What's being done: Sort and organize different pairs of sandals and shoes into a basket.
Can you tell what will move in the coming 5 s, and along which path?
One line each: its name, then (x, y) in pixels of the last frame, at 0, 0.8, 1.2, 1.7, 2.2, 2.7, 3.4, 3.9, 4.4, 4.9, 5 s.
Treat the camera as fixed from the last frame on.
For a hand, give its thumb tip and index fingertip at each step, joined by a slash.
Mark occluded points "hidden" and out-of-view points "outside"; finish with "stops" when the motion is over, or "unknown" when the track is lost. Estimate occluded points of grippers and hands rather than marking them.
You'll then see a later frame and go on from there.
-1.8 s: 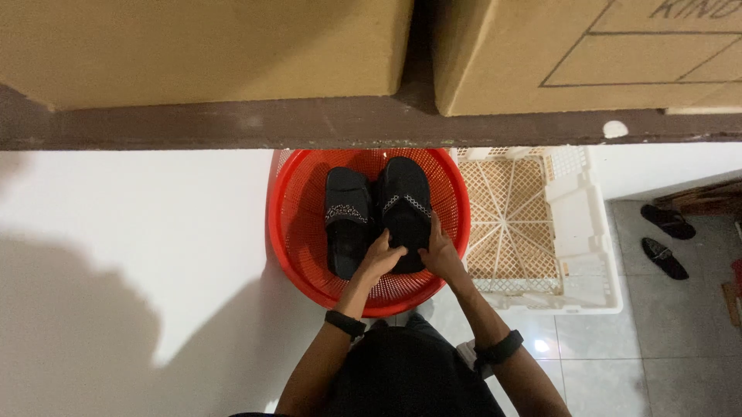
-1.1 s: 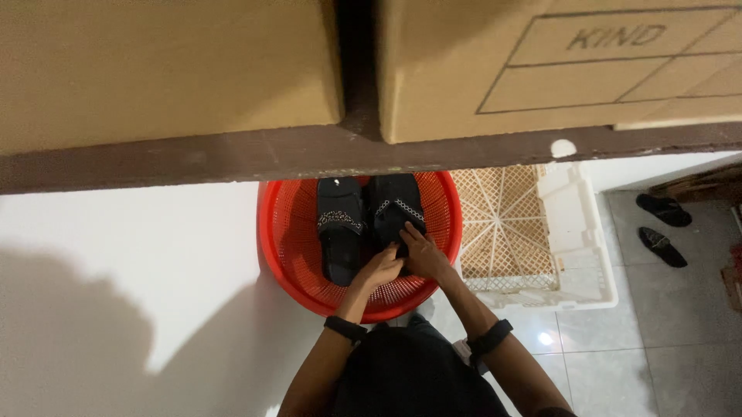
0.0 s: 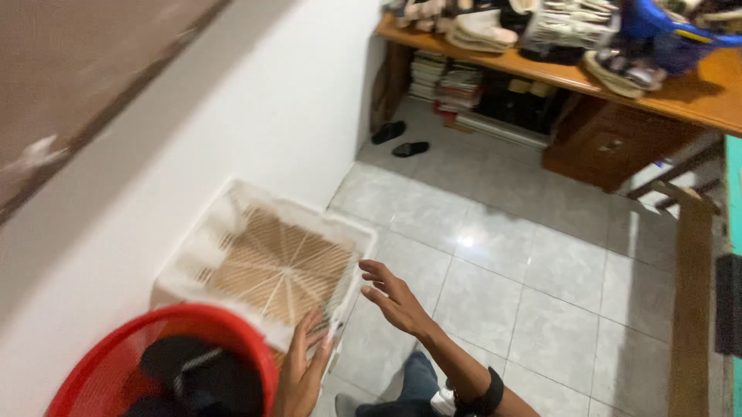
left hand: (326, 339)/(312, 310) (551, 179)/(539, 169) (544, 94)/(538, 92) (551, 17)/(543, 20) outside outside outside outside outside outside outside
right hand: (363, 288)/(361, 264) (606, 201)/(603, 187) (599, 110)/(599, 102) (597, 29)/(599, 25) outside outside outside outside outside outside outside

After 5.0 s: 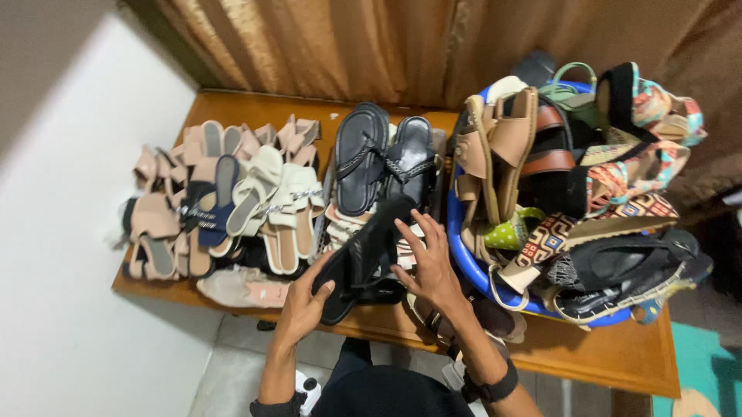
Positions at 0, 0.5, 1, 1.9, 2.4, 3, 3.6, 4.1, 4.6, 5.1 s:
black flip-flop with patterned strap: (362, 258) (318, 363) outside outside outside outside outside outside outside outside
left hand: (331, 284)/(328, 253) (267, 403)/(271, 365) outside outside unknown
right hand: (394, 267)/(401, 223) (338, 363)/(308, 345) outside outside outside unknown

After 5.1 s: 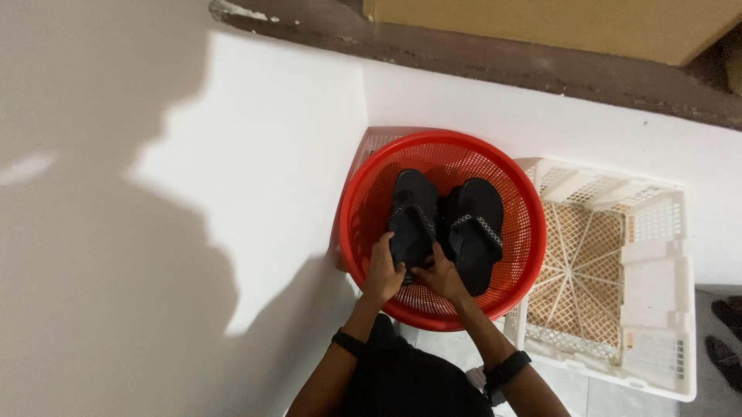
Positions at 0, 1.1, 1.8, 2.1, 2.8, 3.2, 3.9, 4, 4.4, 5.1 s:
black flip-flop with patterned strap: (413, 221) (407, 217) (406, 212) (402, 211) (392, 220) (403, 232) hidden hidden hidden hidden
left hand: (403, 263)/(388, 231) (405, 266)/(400, 242) (409, 275)/(401, 251) (403, 266)/(397, 245) (388, 272)/(382, 262) (404, 287)/(402, 277) (464, 347)/(465, 342) (488, 371)/(490, 367) outside outside
right hand: (414, 269)/(435, 238) (418, 247)/(425, 221) (406, 239)/(407, 203) (408, 239)/(408, 205) (411, 271)/(403, 241) (433, 318)/(442, 284) outside outside outside unknown

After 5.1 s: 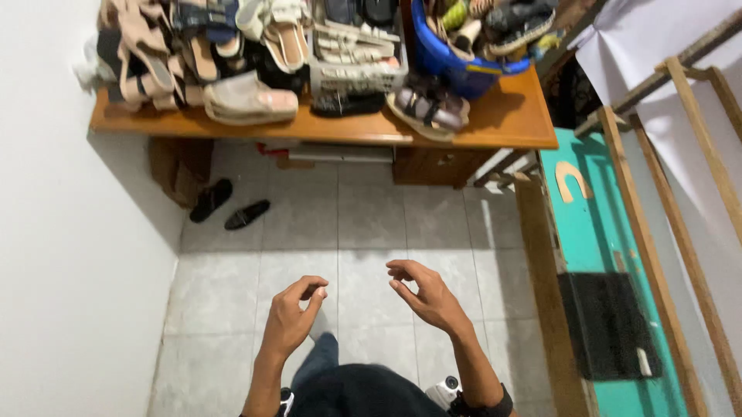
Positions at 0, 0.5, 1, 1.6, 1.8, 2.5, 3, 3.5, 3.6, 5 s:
black flip-flop with patterned strap: (380, 8) (380, 8) (380, 8) (380, 8) (380, 8) (367, 4) (356, 6) (347, 29) (346, 29) (331, 280)
left hand: (321, 288)/(322, 282) (312, 134)/(314, 134) (348, 49)/(347, 52) outside outside outside outside outside outside (385, 299)/(366, 301)
right hand: (391, 282)/(389, 265) (373, 137)/(374, 127) (389, 42)/(387, 37) outside outside outside outside (374, 1)/outside (377, 0)/outside (324, 243)/(278, 237)

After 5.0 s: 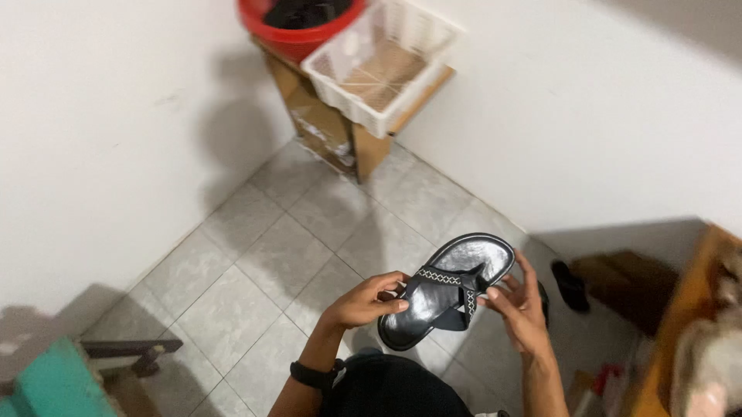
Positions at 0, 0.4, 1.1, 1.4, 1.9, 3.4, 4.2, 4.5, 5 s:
black flip-flop with patterned strap: (445, 291) (341, 230) (240, 85) (241, 21) outside outside outside stops
left hand: (411, 305)/(416, 293) (296, 246)/(302, 231) (197, 93)/(204, 80) (198, 21)/(206, 13) outside outside outside (276, 0)/outside (274, 14)/outside
right hand: (490, 290)/(514, 255) (347, 226)/(375, 179) (235, 71)/(259, 35) (229, 27)/(251, 3) outside outside outside outside (274, 6)/outside

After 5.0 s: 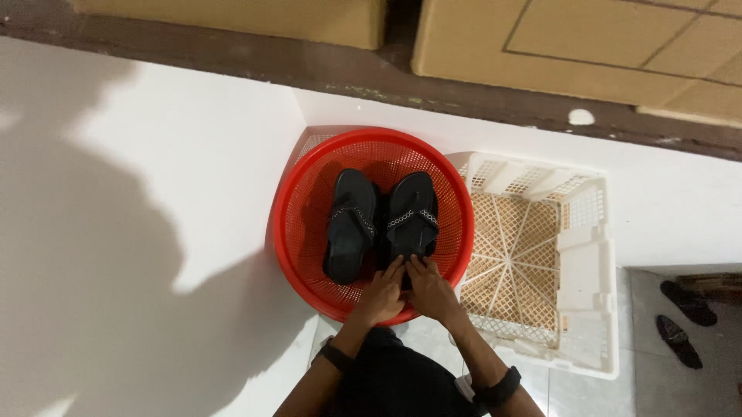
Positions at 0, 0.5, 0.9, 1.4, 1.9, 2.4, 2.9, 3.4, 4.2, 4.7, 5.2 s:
black flip-flop with patterned strap: (412, 226) (401, 253) (350, 323) hidden hidden hidden hidden hidden hidden hidden hidden
left hand: (404, 299)/(403, 264) (395, 315)/(390, 283) outside/(374, 408) outside outside outside outside outside outside outside outside
right hand: (407, 295)/(409, 262) (401, 326)/(407, 295) outside outside outside outside outside outside outside outside outside

